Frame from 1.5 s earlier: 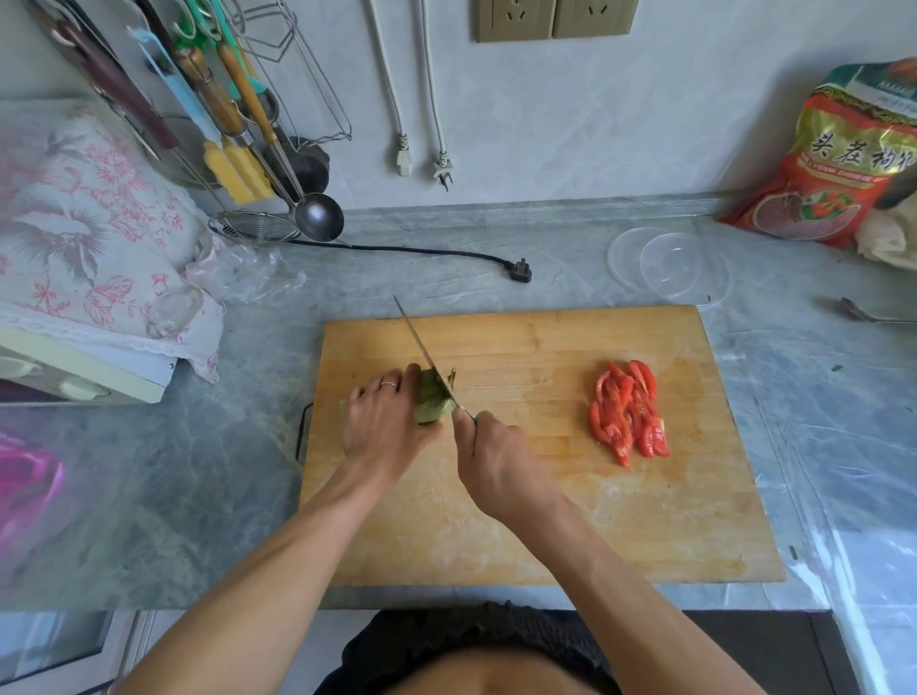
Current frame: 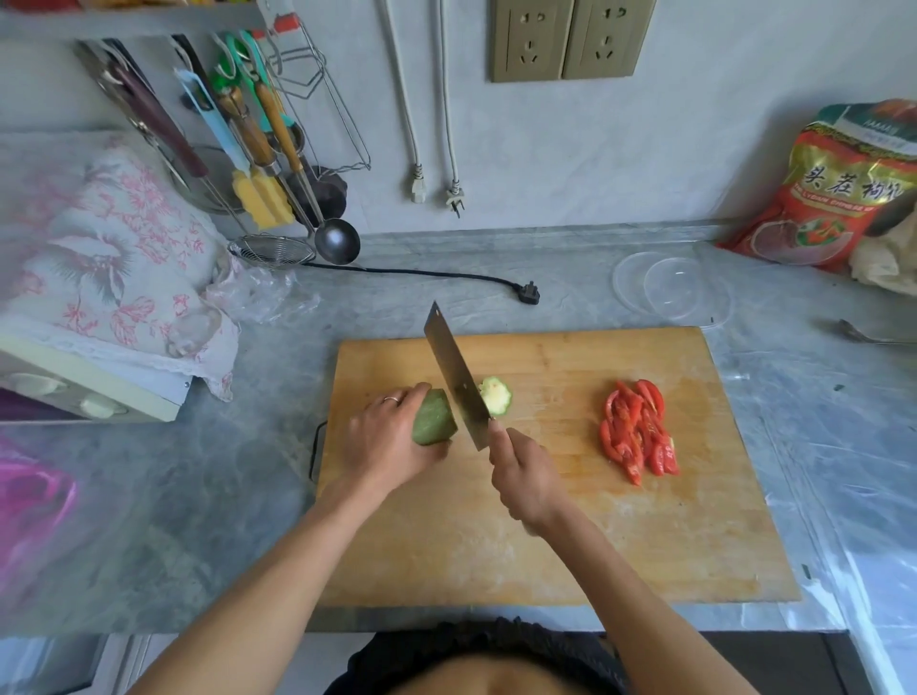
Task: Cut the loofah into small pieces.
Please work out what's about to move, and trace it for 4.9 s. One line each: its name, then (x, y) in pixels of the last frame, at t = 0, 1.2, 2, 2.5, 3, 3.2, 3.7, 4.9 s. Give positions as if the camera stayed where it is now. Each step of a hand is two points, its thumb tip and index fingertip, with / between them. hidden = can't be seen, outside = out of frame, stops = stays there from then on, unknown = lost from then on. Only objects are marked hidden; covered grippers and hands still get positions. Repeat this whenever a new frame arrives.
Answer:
cleaver with blue handle: (464, 387) (460, 404) (444, 390) (445, 403) (509, 371) (533, 381) (547, 395) (353, 396)
green loofah body: (420, 417) (426, 415) (429, 415) (420, 422) (386, 414) stops
round loofah slice: hidden hidden hidden (471, 412) (471, 412) (471, 412) (503, 404) hidden
left hand: (450, 441)/(426, 383) (455, 427)/(424, 386) (452, 439)/(422, 407) (462, 445)/(417, 403) (469, 413)/(461, 366) (459, 409)/(470, 401) (494, 399)/(498, 378) (261, 501)/(267, 477)
right hand: (491, 419)/(494, 465) (496, 441)/(501, 474) (478, 421)/(476, 455) (468, 435)/(479, 473) (536, 401)/(534, 447) (560, 408)/(554, 457) (571, 417)/(565, 465) (383, 428)/(419, 451)

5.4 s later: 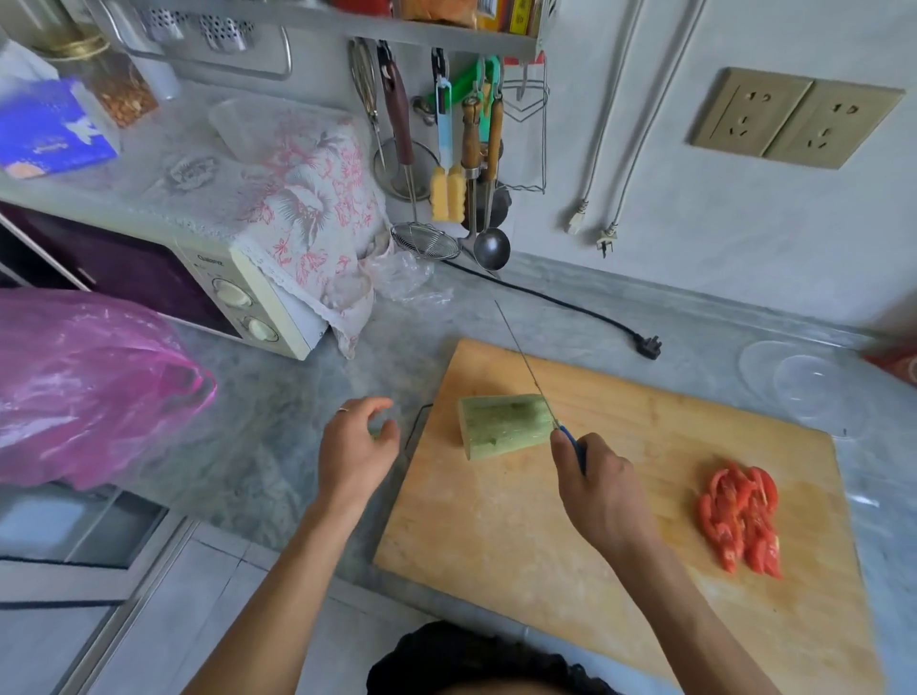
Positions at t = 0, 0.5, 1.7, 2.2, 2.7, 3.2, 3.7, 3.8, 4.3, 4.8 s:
cleaver with blue handle: (539, 387) (591, 419) (614, 417) (628, 407) (599, 398) (602, 405) (598, 390) (598, 392) (602, 397) (602, 412)
green loofah body: (506, 424) (517, 418) (554, 394) (565, 412) (569, 419) stops
left hand: (390, 422)/(391, 403) (521, 446)/(504, 404) (581, 422)/(549, 370) (584, 445)/(569, 388) (565, 426)/(563, 394) (570, 424)/(566, 403) (570, 423)/(565, 409) (570, 423)/(567, 410) (571, 419)/(568, 405) (572, 420)/(572, 403)
right hand: (557, 433)/(576, 473) (610, 468)/(618, 517) (639, 458)/(628, 507) (657, 455)/(644, 506) (626, 449)/(624, 492) (630, 453)/(634, 502) (627, 436)/(625, 478) (623, 441)/(624, 484) (623, 442)/(630, 494) (622, 459)/(635, 513)

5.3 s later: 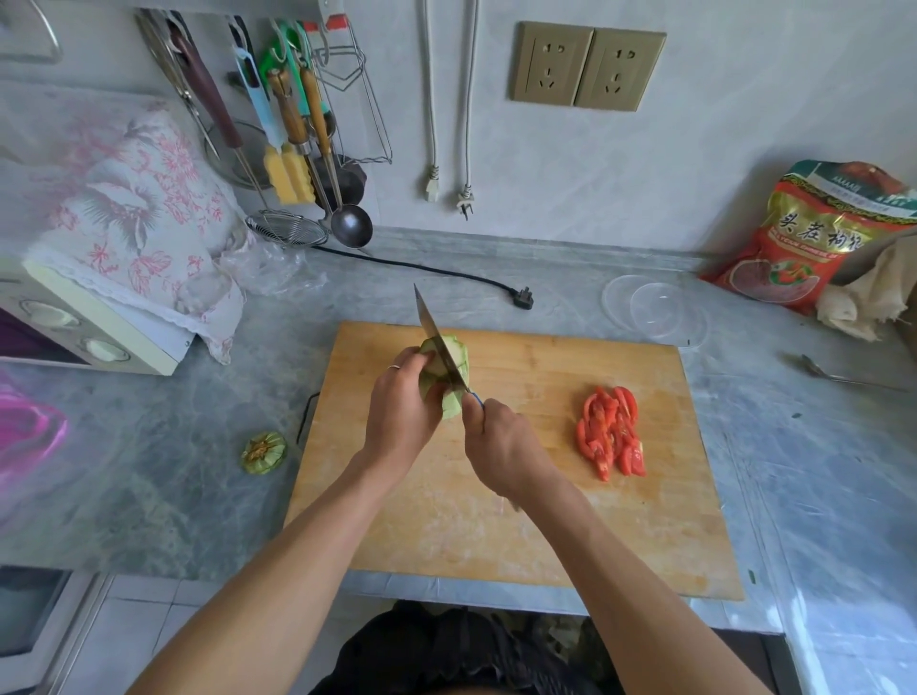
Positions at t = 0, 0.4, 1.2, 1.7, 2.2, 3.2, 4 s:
cleaver with blue handle: (444, 353) (447, 356) (446, 353) (448, 361) (454, 376) (458, 406) (447, 396)
green loofah body: (446, 373) (443, 372) (444, 368) (443, 369) (444, 367) (443, 367) (419, 376)
left hand: (442, 379)/(440, 359) (443, 376)/(440, 357) (443, 381)/(438, 352) (436, 386)/(432, 353) (442, 384)/(428, 352) (442, 384)/(426, 352) (423, 388)/(408, 358)
right hand: (465, 395)/(480, 436) (468, 401)/(477, 433) (466, 385)/(477, 434) (464, 399)/(470, 442) (470, 407)/(478, 449) (471, 437)/(480, 468) (465, 437)/(479, 461)

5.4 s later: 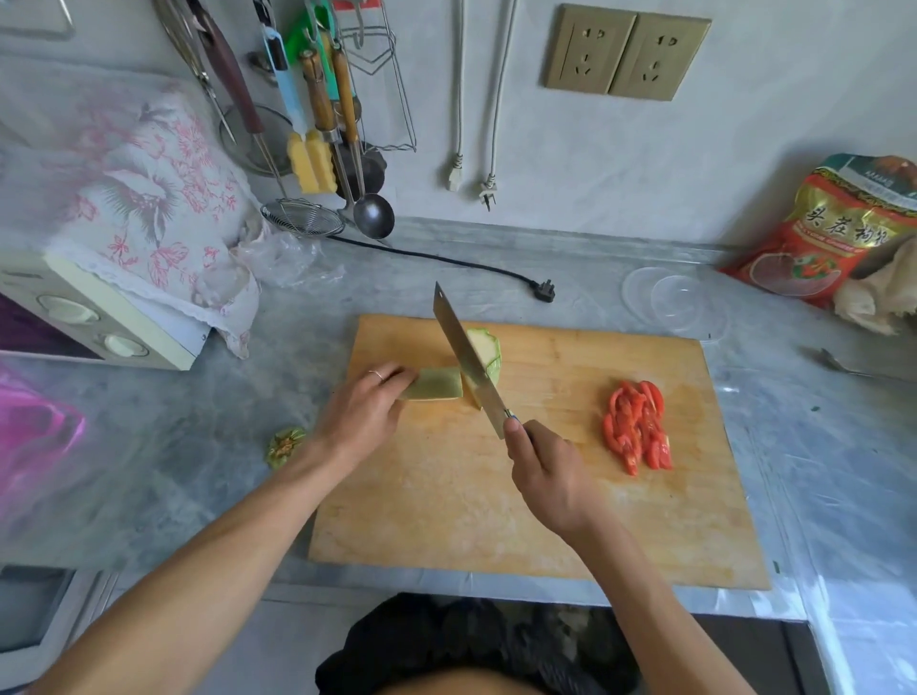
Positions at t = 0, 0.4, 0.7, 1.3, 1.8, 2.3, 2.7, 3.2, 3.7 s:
cleaver with blue handle: (476, 368) (456, 394) (412, 414) (418, 411) (409, 401) (435, 380) (494, 319) (511, 345) (467, 374)
green loofah body: (427, 384) (409, 426) (404, 427) (404, 427) (404, 427) (419, 416) (420, 430) stops
green loofah half: (484, 358) (484, 358) (484, 358) (484, 358) (484, 358) (484, 358) (476, 374) (434, 333) (400, 354)
left hand: (392, 405)/(409, 375) (370, 450)/(393, 428) (356, 403)/(344, 361) (340, 398)/(366, 387) (356, 388)/(342, 358) (439, 448)/(390, 377) (472, 380)/(449, 323) (445, 346)/(409, 310) (384, 378)/(383, 341)
right hand: (509, 419)/(519, 460) (487, 446)/(515, 485) (457, 445)/(495, 464) (464, 424)/(494, 437) (470, 411)/(492, 426) (475, 413)/(498, 437) (525, 376)/(544, 416) (536, 388)/(550, 429) (501, 416)/(513, 448)

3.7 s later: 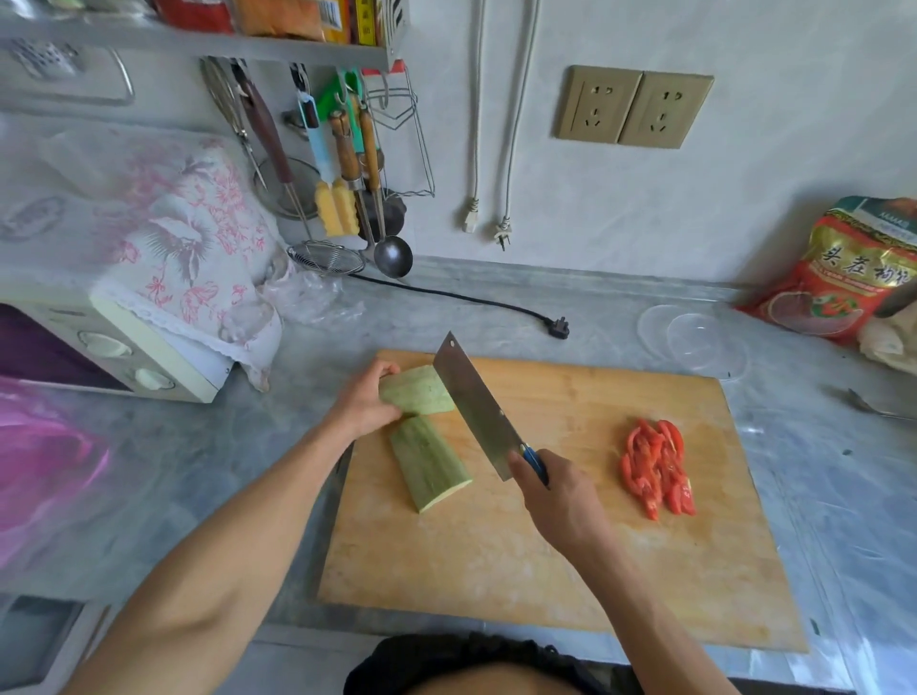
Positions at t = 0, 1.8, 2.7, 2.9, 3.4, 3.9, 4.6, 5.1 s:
cleaver with blue handle: (481, 411) (455, 448) (458, 439) (458, 438) (452, 425) (457, 441) (465, 445) (462, 437)
green loofah body: (428, 461) (444, 472) (449, 467) stops
left hand: (399, 413)/(399, 376) (447, 444)/(422, 430) (444, 449)/(414, 423) (444, 447)/(410, 420) (440, 458)/(423, 424) (440, 462)/(420, 425) (456, 452)/(439, 429) (456, 455)/(440, 435)
right hand: (515, 455)/(528, 488) (493, 476)/(522, 539) (495, 471)/(520, 521) (495, 471)/(520, 524) (485, 457)/(495, 508) (524, 484)/(501, 473) (498, 480)/(520, 537) (495, 473)/(513, 529)

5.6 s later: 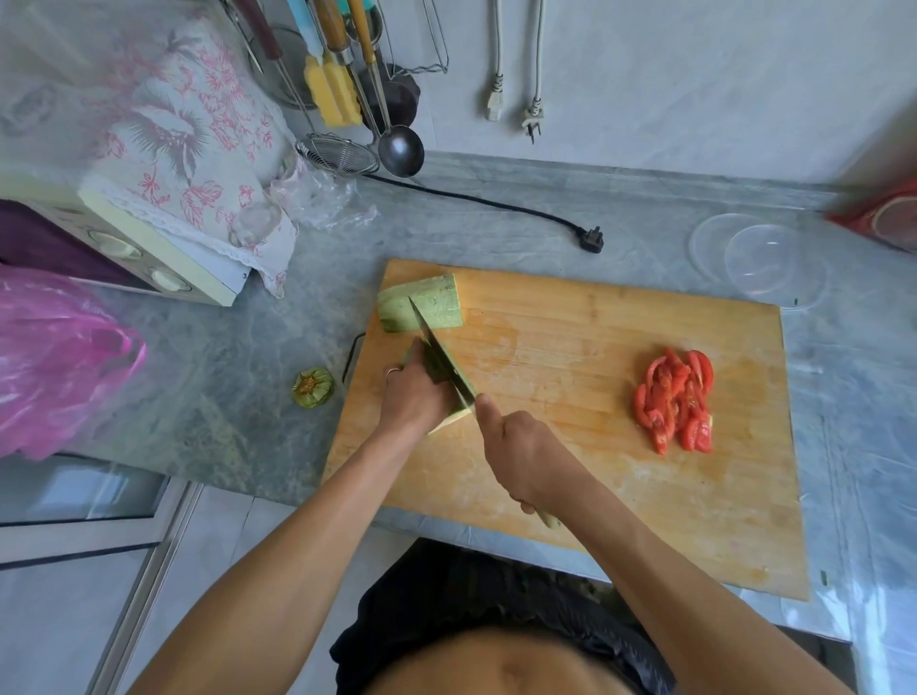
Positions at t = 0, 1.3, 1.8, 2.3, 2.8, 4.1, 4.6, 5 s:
cleaver with blue handle: (449, 361) (452, 373) (454, 382) (448, 368) (444, 363) (460, 378) (462, 381) (463, 387)
left hand: (455, 369)/(441, 349) (447, 378)/(436, 346) (451, 374)/(428, 344) (459, 374)/(437, 345) (456, 370)/(436, 354) (465, 384)/(447, 364) (462, 385)/(438, 352) (448, 395)/(435, 345)
right hand: (490, 397)/(493, 433) (486, 405)/(507, 464) (483, 417)/(508, 483) (478, 412)/(490, 465) (471, 399)/(493, 464) (485, 414)/(501, 485) (488, 421)/(509, 487) (485, 424)/(503, 487)

